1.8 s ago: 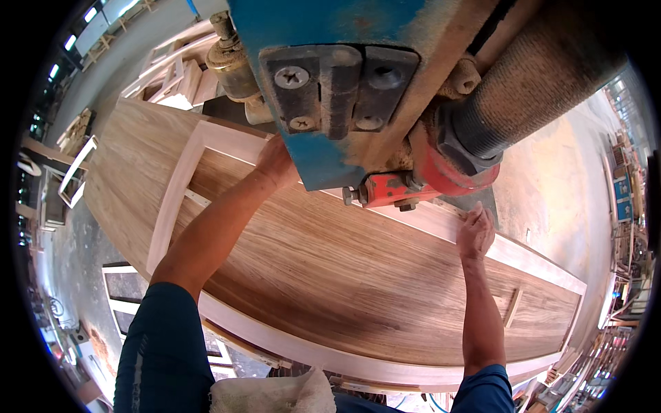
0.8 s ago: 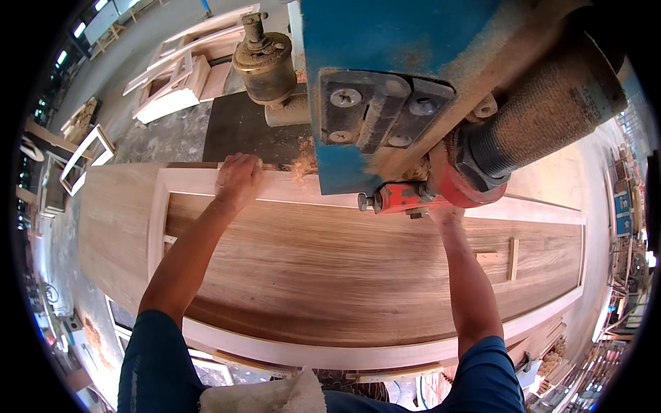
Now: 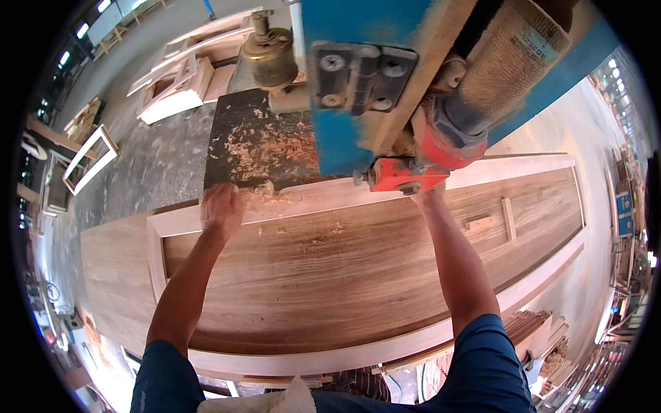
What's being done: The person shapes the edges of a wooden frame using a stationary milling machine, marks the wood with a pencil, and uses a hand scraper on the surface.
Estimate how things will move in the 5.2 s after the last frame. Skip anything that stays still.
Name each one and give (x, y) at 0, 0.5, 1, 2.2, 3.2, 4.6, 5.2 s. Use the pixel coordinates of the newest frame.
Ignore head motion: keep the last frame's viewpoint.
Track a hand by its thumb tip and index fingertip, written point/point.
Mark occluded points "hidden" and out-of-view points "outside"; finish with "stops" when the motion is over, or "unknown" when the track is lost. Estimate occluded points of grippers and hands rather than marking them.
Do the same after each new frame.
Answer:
long wooden panel with pale frame: (330, 274) (333, 277) (327, 275) (335, 275) (367, 267) (375, 262) (378, 259)
left hand: (234, 190)/(232, 193) (235, 199)/(233, 201) (235, 196)/(230, 196) (233, 234)/(214, 196) (238, 242)/(212, 200) (237, 247)/(209, 207) (231, 246)/(203, 206)
right hand: (403, 171)/(412, 163) (411, 170)/(416, 165) (406, 156)/(408, 156) (423, 154)/(426, 154) (425, 146)/(422, 153) (424, 141)/(423, 149) (425, 140)/(423, 148)

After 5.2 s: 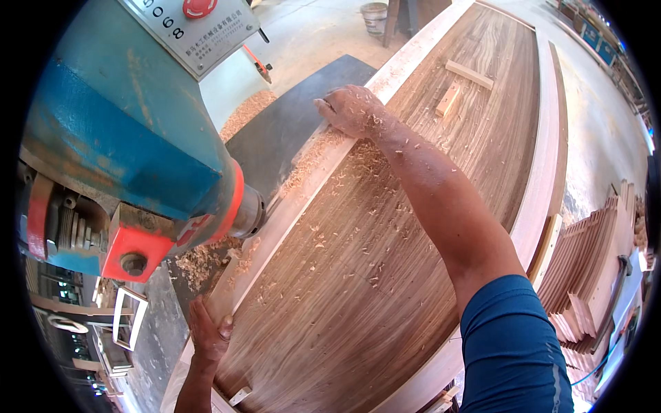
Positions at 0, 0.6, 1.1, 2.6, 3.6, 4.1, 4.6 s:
long wooden panel with pale frame: (380, 253) (350, 262) (351, 261) (352, 265) (354, 267) (352, 267) (344, 271)
left hand: (233, 321)/(197, 298) (238, 317)/(203, 295) (237, 315)/(203, 291) (237, 302)/(203, 274) stops
right hand: (320, 102)/(336, 112) (318, 99)/(333, 101) (324, 95)/(334, 97) (341, 91)/(349, 92) (341, 92)/(351, 91) (338, 94)/(347, 93) (343, 87)/(355, 91)

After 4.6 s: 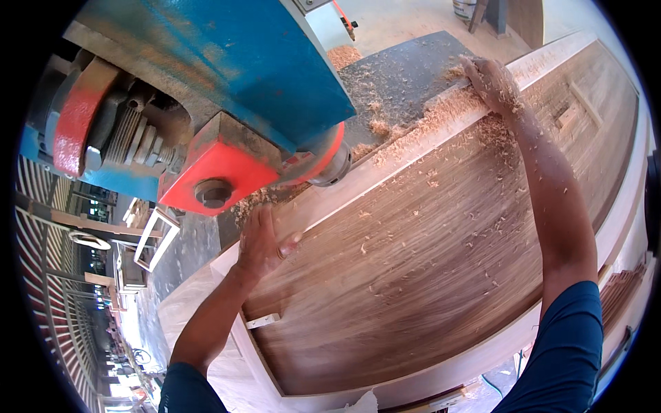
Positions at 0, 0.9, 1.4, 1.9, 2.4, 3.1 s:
left hand: (302, 241)/(270, 207) (295, 219)/(270, 191) (295, 215)/(270, 185) (298, 212)/(273, 180) (305, 209)/(281, 175) (305, 220)/(283, 186)
right hand: (465, 59)/(471, 68) (474, 65)/(476, 74) (474, 66)/(476, 73) (476, 70)/(476, 76) (479, 72)/(482, 80) (481, 85)/(483, 85)

